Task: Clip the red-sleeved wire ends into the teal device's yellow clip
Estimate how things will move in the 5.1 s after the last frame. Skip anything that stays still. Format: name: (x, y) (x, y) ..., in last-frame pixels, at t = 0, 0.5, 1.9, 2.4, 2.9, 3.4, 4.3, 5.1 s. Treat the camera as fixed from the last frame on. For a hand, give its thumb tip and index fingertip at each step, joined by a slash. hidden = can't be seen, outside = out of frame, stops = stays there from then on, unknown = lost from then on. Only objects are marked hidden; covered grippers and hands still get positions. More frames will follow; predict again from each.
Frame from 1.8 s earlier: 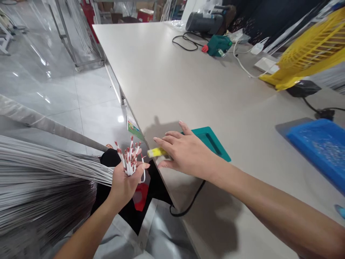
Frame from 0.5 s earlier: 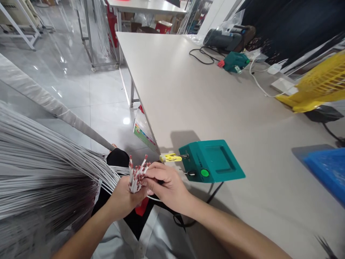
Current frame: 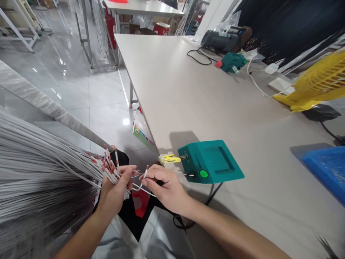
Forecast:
bundle of white wires with red-sleeved ends: (112, 173) (122, 179) (118, 181) (122, 181) (117, 178) (129, 184) (142, 159) (139, 162)
left hand: (132, 170)/(136, 169) (144, 177)/(141, 177) (140, 187)/(140, 192) (142, 183)/(143, 186) (136, 179)/(138, 180) (146, 185)/(148, 189) (161, 163)/(153, 150) (158, 166)/(150, 154)
right hand: (143, 179)/(142, 185) (149, 173)/(141, 172) (142, 187)/(141, 188) (147, 178)/(143, 183) (151, 186)/(149, 191) (149, 183)/(148, 185) (178, 157)/(180, 161) (170, 169)/(167, 147)

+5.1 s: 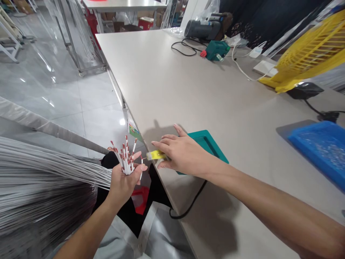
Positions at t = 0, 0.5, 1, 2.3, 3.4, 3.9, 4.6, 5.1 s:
bundle of white wires with red-sleeved ends: (127, 163) (107, 178) (110, 184) (119, 184) (104, 184) (111, 184) (105, 183) (119, 183)
left hand: (145, 164)/(138, 153) (127, 178)/(128, 177) (129, 188)/(129, 173) (132, 188)/(126, 205) (126, 188)/(126, 193) (130, 182)/(134, 182) (125, 181)/(129, 181) (133, 180)/(135, 188)
right hand: (158, 165)/(154, 144) (129, 179)/(126, 176) (133, 177)/(129, 179) (135, 187)/(135, 191) (128, 187)/(127, 190) (132, 174)/(131, 181) (137, 177)/(137, 180) (137, 184)/(144, 186)

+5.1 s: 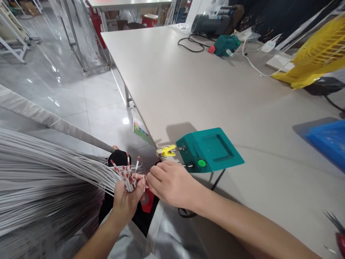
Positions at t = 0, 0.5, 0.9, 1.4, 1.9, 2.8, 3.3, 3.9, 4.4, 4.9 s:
bundle of white wires with red-sleeved ends: (129, 181) (132, 163) (141, 157) (140, 158) (120, 171) (134, 181) (111, 176) (124, 177) (127, 176) (124, 177)
left hand: (144, 177)/(146, 185) (150, 163)/(146, 152) (159, 158)/(153, 148) (158, 159)/(152, 150) (139, 169)/(140, 171) (150, 183)/(150, 181) (132, 168)/(133, 165) (142, 173)/(144, 172) (143, 177)/(137, 189) (142, 177)/(143, 181)
right hand: (149, 181)/(155, 184) (179, 149)/(173, 146) (180, 149)/(179, 155) (171, 158)/(164, 140) (154, 174)/(147, 163) (140, 179)/(137, 180) (145, 169)/(145, 178) (146, 174)/(143, 177) (151, 183)/(151, 185) (149, 172)/(144, 169)

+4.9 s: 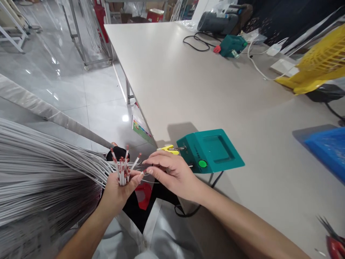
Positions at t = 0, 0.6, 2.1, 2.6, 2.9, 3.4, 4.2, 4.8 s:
bundle of white wires with red-sleeved ends: (123, 174) (117, 176) (130, 180) (126, 169) (131, 160) (140, 153) (138, 157) (118, 175)
left hand: (142, 175)/(142, 179) (141, 179)/(142, 183) (146, 181)/(144, 191) (142, 169)/(140, 158) (149, 163)/(145, 151) (160, 157)/(152, 146) (157, 160)/(151, 149) (141, 176)/(141, 178)
right hand: (150, 169)/(144, 167) (142, 178)/(139, 179) (148, 177)/(148, 182) (170, 159)/(167, 147) (175, 154)/(174, 151) (174, 151)/(179, 152) (170, 158)/(169, 139) (142, 175)/(140, 175)

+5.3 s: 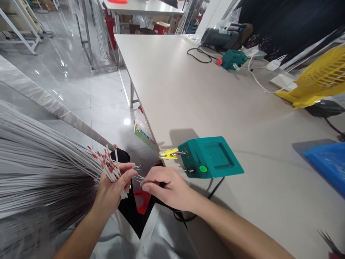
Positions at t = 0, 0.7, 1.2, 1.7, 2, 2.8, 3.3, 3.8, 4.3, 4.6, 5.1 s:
bundle of white wires with red-sleeved ends: (111, 169) (129, 162) (135, 166) (128, 167) (128, 169) (130, 176) (120, 169) (121, 170) (116, 171) (121, 172) (115, 166)
left hand: (131, 171)/(131, 165) (143, 171)/(143, 174) (149, 182)/(145, 183) (144, 176)/(142, 169) (142, 175)/(142, 173) (143, 185)/(141, 190) (138, 184)/(136, 188) (141, 178)/(140, 180) (138, 179)/(138, 178) (139, 181)/(140, 181) (137, 175)/(136, 179)
right hand: (147, 191)/(144, 196) (134, 197)/(131, 195) (142, 172)/(144, 177) (143, 169)/(141, 173) (144, 169)/(141, 171) (148, 183)/(142, 185) (144, 180)/(142, 183) (144, 170)/(143, 178) (151, 168)/(143, 164) (147, 176)/(144, 175) (152, 182)/(145, 183)

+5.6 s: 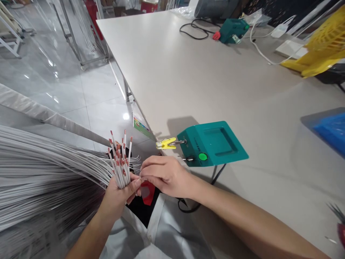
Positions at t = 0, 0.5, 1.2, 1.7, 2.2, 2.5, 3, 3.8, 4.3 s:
bundle of white wires with red-sleeved ends: (121, 170) (112, 167) (120, 172) (124, 172) (130, 158) (132, 149) (140, 147) (144, 149) (139, 151)
left hand: (140, 178)/(139, 182) (134, 174)/(134, 177) (139, 178)/(140, 178) (143, 182)/(142, 181) (149, 166)/(145, 151) (154, 156)/(148, 144) (159, 153)/(152, 142) (162, 155)/(155, 142) (157, 156)/(149, 146)
right hand: (146, 176)/(141, 179) (149, 171)/(143, 169) (144, 174)/(145, 177) (144, 176)/(144, 181) (176, 150)/(169, 138) (175, 146)/(173, 144) (177, 143)/(177, 146) (174, 146)/(175, 145) (168, 158)/(167, 139)

